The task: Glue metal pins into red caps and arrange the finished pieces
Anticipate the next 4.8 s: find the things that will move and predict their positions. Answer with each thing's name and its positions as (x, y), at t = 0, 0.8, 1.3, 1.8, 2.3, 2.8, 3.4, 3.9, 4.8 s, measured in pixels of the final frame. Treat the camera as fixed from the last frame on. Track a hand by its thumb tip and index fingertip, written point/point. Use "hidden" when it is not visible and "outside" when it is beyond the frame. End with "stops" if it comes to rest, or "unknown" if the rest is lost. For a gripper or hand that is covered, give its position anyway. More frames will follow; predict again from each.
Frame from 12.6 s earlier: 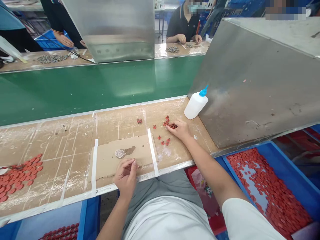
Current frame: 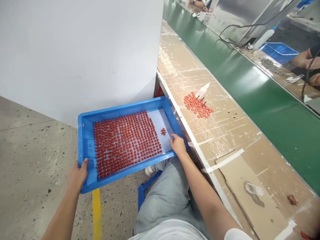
red cap with metal pin: hidden hidden (162, 128) (160, 121) (158, 120) (153, 114) (149, 115) (149, 116) hidden
left hand: (87, 159)/(84, 166) (87, 159)/(84, 166) (93, 203)/(100, 199) (112, 192)/(115, 188) (111, 190)/(113, 190) (111, 190)/(111, 195) stops
right hand: (172, 139)/(171, 135) (171, 137)/(170, 134) (161, 126)/(162, 124) (157, 121)/(159, 119) (158, 121)/(157, 118) (153, 116)/(152, 113) (151, 116)/(148, 114) (155, 117)/(153, 113) (163, 130)/(164, 128)

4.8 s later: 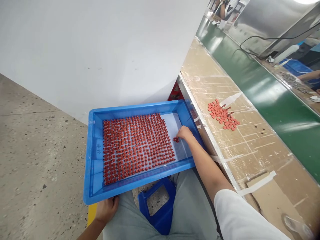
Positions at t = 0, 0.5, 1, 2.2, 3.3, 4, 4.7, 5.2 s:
red cap with metal pin: (177, 137) (172, 127) (172, 125) (164, 116) hidden hidden hidden hidden
red cap with metal pin: hidden hidden hidden hidden hidden (176, 133) (172, 126) (166, 117)
right hand: (177, 137)/(179, 134) (173, 130)/(171, 127) (170, 128)/(171, 124) (166, 118)/(164, 115) (172, 128)/(174, 126) (177, 134)/(176, 133) (171, 127)/(171, 124) (167, 119)/(167, 115)

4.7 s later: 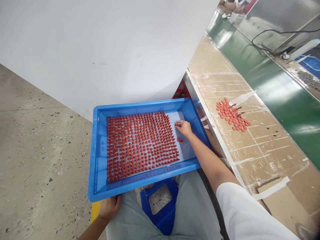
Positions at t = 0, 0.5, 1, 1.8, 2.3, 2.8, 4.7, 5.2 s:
red cap with metal pin: (177, 125) (171, 115) (168, 113) (168, 113) hidden hidden hidden hidden
red cap with metal pin: hidden hidden hidden hidden hidden (183, 139) (170, 112) (169, 112)
right hand: (176, 126)/(176, 123) (171, 117)/(171, 113) (170, 115)/(168, 111) (170, 115)/(167, 112) (177, 125)/(178, 123) (183, 142)/(183, 138) (171, 114)/(170, 111) (170, 113)/(169, 111)

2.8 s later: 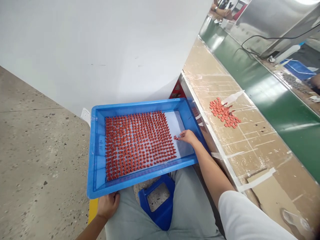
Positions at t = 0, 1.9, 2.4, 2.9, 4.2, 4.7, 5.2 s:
red cap with metal pin: (179, 137) (167, 112) (166, 111) (166, 111) (164, 110) hidden hidden
right hand: (179, 139)/(180, 136) (167, 113)/(167, 110) (167, 113)/(166, 110) (166, 113)/(165, 111) (164, 110)/(165, 111) (169, 110)/(169, 110) (178, 140)/(176, 134)

